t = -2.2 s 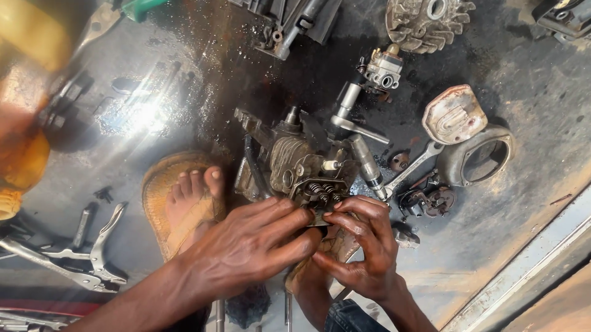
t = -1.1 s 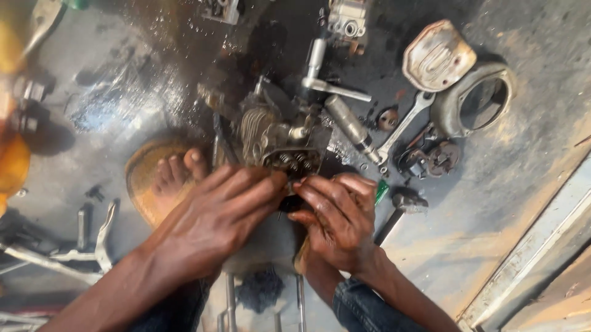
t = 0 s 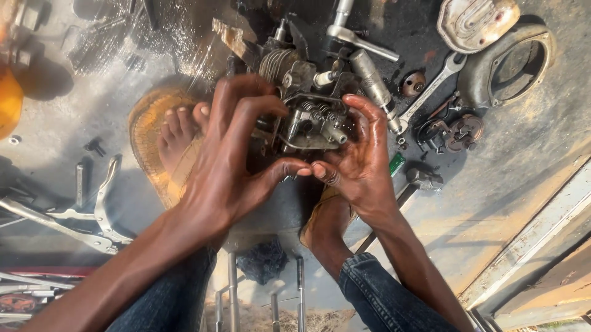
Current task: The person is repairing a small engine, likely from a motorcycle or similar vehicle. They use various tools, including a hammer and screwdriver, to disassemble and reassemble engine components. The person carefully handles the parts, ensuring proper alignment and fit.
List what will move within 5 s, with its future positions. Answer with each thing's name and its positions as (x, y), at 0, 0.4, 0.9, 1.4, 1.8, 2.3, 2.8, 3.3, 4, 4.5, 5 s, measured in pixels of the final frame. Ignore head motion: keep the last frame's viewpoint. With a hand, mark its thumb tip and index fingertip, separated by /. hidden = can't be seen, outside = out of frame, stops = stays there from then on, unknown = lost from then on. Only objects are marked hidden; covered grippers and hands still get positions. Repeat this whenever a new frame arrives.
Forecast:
small engine block: (297, 97) (296, 101) (301, 101) (293, 99) (282, 99) (280, 97) (280, 97) (283, 96) (287, 93) (288, 92) (282, 89)
cylindrical steel impact driver: (373, 86) (373, 86) (373, 86) (373, 86) (373, 86) (373, 86) (373, 86) (373, 86) (372, 86) (321, 201) (312, 185)
left hand: (310, 169)/(287, 107) (282, 168)/(266, 92) (276, 163)/(272, 89) (270, 153)/(255, 88) (257, 166)/(280, 128) (263, 167)/(287, 133) (257, 164)/(292, 144) (258, 166)/(296, 137) (266, 167)/(299, 140) (267, 164)/(299, 138) (268, 163)/(293, 134)
right hand: (313, 166)/(356, 93) (302, 167)/(346, 104) (302, 166)/(352, 95) (291, 167)/(343, 86) (283, 164)/(344, 92) (281, 162)/(320, 104) (283, 157)/(324, 104) (287, 159)/(330, 96) (362, 93)/(386, 40) (334, 203)/(327, 182) (338, 185)/(318, 171)

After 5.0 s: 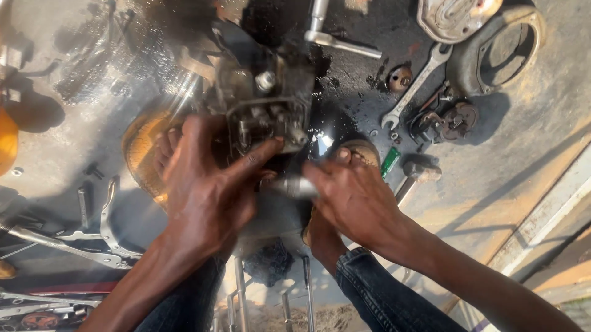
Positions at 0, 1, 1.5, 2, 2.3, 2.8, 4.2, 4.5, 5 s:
small engine block: (263, 103) (266, 110) (267, 109) (268, 110) (267, 108) (263, 109) (263, 106) (268, 102) (274, 99)
cylindrical steel impact driver: (309, 187) (308, 234) (304, 208) (306, 195) (312, 183) (306, 209) (315, 187) (354, 140) (368, 83)
left hand: (257, 175)/(277, 147) (252, 176)/(280, 153) (252, 176)/(279, 147) (254, 178)/(281, 148) (255, 182)/(283, 152) (256, 180)/(273, 149) (266, 182)/(276, 151) (266, 182)/(277, 142) (270, 176)/(275, 135)
right hand: (332, 188)/(311, 175) (320, 218)/(294, 217) (329, 196)/(304, 194) (341, 192)/(310, 187) (333, 187)/(312, 183) (337, 197)/(306, 193) (334, 192)/(311, 172) (364, 150)/(355, 137) (381, 94)/(380, 61)

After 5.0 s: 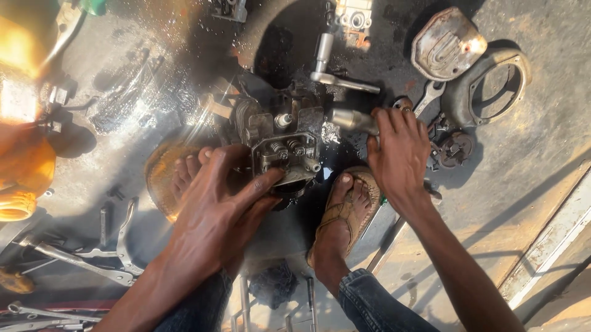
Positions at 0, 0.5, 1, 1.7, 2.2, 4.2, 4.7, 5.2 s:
small engine block: (280, 138) (279, 139) (280, 136) (280, 138) (280, 139) (262, 102) (286, 162) (284, 175)
cylindrical steel impact driver: (364, 122) (358, 135) (359, 135) (360, 136) (357, 124) stops
left hand: (274, 206)/(280, 170) (284, 214)/(287, 171) (263, 212)/(276, 194) (270, 203)/(280, 186) (263, 217)/(265, 152) (250, 154)/(191, 87) (287, 192)/(246, 122) (290, 203)/(263, 126)
right hand: (377, 131)/(375, 103) (362, 149)/(367, 124) (363, 147)/(365, 120) (360, 146)/(361, 116) (333, 168)/(345, 124) unknown

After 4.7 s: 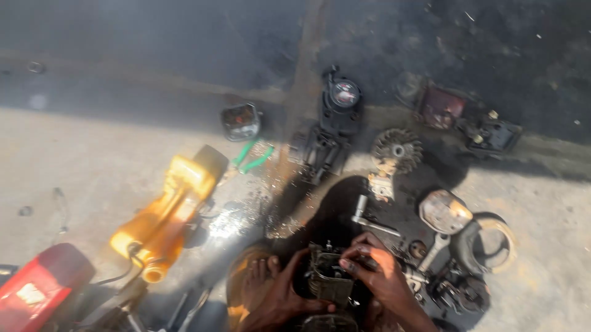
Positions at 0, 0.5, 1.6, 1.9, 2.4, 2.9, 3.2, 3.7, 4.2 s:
small engine block: (331, 286) (329, 296) (337, 299) (332, 290) (328, 280) (329, 295) (323, 293) (323, 288) (328, 284)
left hand: (330, 311)/(304, 250) (333, 318)/(317, 255) (340, 326)/(322, 258) (336, 307)/(317, 248) (316, 267)/(312, 266) (308, 263)/(325, 287) (303, 263)/(321, 286) (284, 277)/(283, 272) (302, 287)/(285, 275)
right hand: (343, 265)/(345, 265) (347, 274)/(351, 262) (371, 288)/(356, 273) (378, 274)/(375, 261) (371, 296)/(350, 271) (359, 282)/(355, 277) (349, 276)/(350, 281) (350, 265)/(348, 281) (358, 283)/(356, 267)

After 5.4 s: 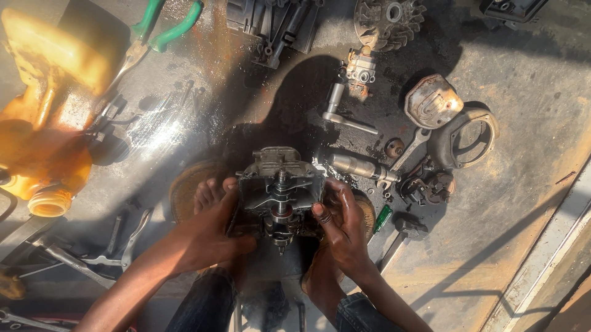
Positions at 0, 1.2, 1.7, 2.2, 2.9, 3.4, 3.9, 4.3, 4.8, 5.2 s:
left hand: (252, 242)/(232, 180) (291, 204)/(263, 199) (290, 202)/(265, 204) (292, 198)/(277, 204) (292, 197)/(276, 210) (260, 219)/(289, 193) (273, 208)/(299, 197) (268, 208)/(311, 198) (281, 198)/(326, 184) (309, 198)/(332, 177)
right hand: (317, 204)/(322, 183) (316, 203)/(321, 182) (316, 202)/(319, 183) (316, 202)/(319, 184) (316, 201)/(319, 182) (316, 200)/(319, 183) (318, 198)/(320, 180) (320, 198)/(318, 185) (327, 198)/(321, 185) (327, 206)/(323, 188)

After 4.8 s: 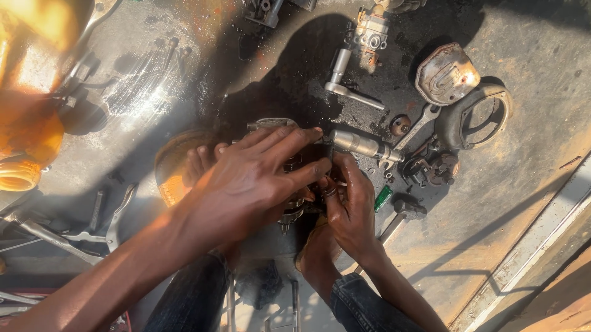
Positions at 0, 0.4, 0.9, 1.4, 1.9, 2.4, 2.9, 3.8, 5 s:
left hand: (276, 177)/(327, 163) (307, 178)/(333, 155) (287, 173)/(321, 120) (295, 172)/(299, 137) (274, 190)/(297, 140) (290, 176)/(331, 132) (308, 184)/(337, 154) (263, 162)/(279, 123) (249, 167)/(284, 148)

